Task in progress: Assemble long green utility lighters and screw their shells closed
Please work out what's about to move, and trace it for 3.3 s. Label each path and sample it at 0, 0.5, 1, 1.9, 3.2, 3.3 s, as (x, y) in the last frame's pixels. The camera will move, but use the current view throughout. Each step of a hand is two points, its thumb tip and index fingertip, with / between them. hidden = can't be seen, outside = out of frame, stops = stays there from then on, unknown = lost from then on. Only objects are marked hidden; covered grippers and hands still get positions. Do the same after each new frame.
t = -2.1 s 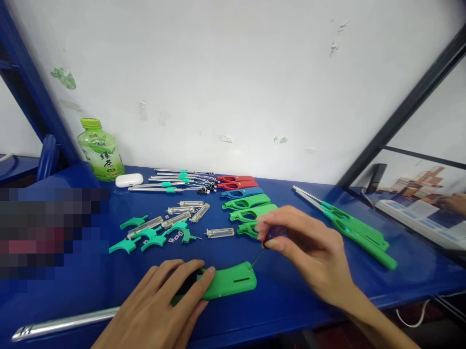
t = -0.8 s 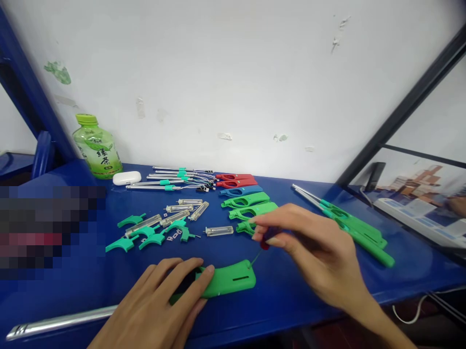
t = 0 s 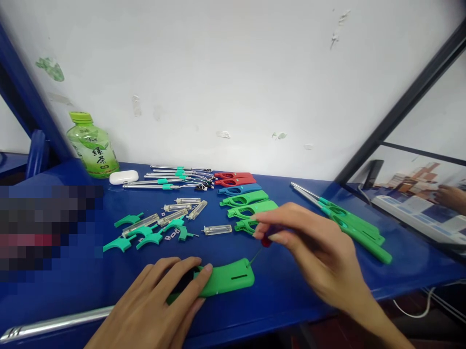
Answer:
left hand: (190, 299)/(213, 268) (190, 299)/(213, 268) (189, 297)/(212, 268) (191, 300)/(211, 266) (205, 293)/(217, 260) (188, 294)/(215, 268)
right hand: (267, 227)/(249, 220) (259, 233)/(253, 229) (258, 238)/(248, 224) (271, 243)/(251, 200) (269, 229)/(253, 216) (261, 228)/(250, 220)

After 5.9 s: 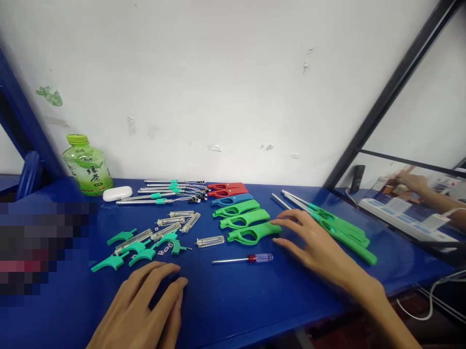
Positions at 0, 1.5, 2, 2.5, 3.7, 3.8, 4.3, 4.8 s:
green cover shell half: (256, 232) (237, 279) (287, 245) stops
green base shell half: (255, 238) (225, 299) (224, 290) (224, 289) hidden hidden (222, 296) (226, 284)
metal nozzle tube with white wires: hidden hidden hidden hidden (167, 208) (165, 218) (158, 248) (150, 277)
left hand: (171, 297)/(190, 276) (173, 294)/(179, 264) unknown
right hand: (277, 237)/(271, 226) (249, 291)/(243, 268) (290, 252)/(286, 237) (263, 295)/(249, 287) unknown

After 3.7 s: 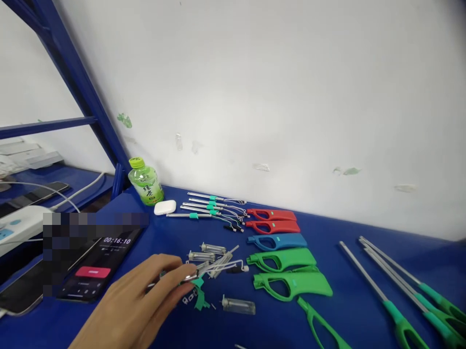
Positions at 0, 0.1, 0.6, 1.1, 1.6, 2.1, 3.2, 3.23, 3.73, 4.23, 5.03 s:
metal nozzle tube with white wires: (191, 279) (189, 289) (181, 312) (174, 332) outside outside outside outside outside outside outside
left hand: (189, 287)/(197, 274) (178, 306)/(193, 287) unknown

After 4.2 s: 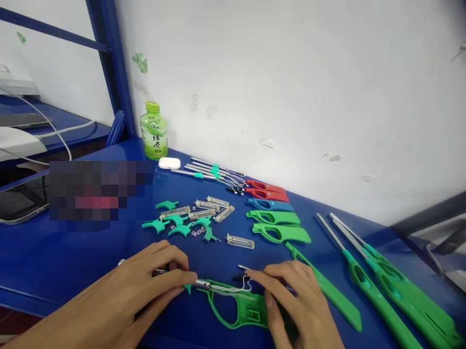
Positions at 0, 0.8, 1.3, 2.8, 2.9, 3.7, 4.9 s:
metal nozzle tube with white wires: (186, 281) (186, 282) (187, 282) (181, 277) (181, 278) (176, 285) (175, 285)
right hand: (271, 287)/(247, 274) (259, 288)/(248, 282) (253, 291)/(245, 291) (259, 291)/(243, 287) (259, 292)/(242, 288) (257, 297)/(244, 298) (252, 302)/(247, 300)

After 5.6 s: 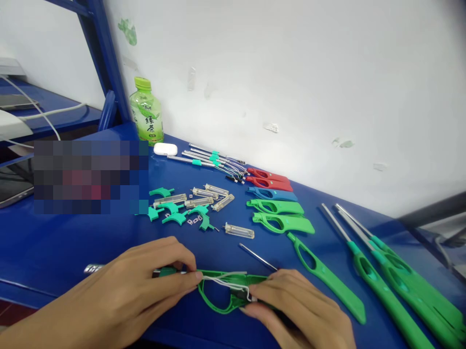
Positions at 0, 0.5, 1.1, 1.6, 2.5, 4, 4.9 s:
green base shell half: (236, 293) (235, 292) (237, 292) (237, 291) (244, 293) (247, 298) (248, 300)
teal plastic trigger: (174, 218) (174, 218) (174, 218) (176, 218) (224, 293) (230, 299) (232, 304)
left hand: (180, 281)/(201, 288) (184, 280)/(200, 289) (159, 227)/(171, 225) (164, 215)/(164, 220) (193, 283)/(212, 286) (203, 282)/(220, 290) (216, 290)/(218, 293)
right hand: (248, 300)/(250, 298) (249, 298)/(242, 296) (253, 298)/(244, 295) (256, 300)/(244, 295) (254, 295)/(246, 295) (257, 303)/(248, 303) (259, 300)/(251, 307)

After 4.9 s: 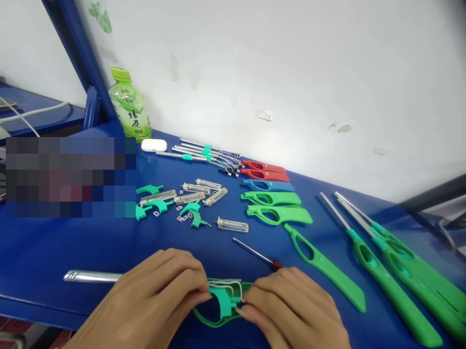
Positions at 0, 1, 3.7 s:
left hand: (203, 289)/(208, 291) (180, 283)/(207, 289) unknown
right hand: (248, 298)/(243, 303) (244, 298)/(241, 304) (246, 318)/(241, 303)

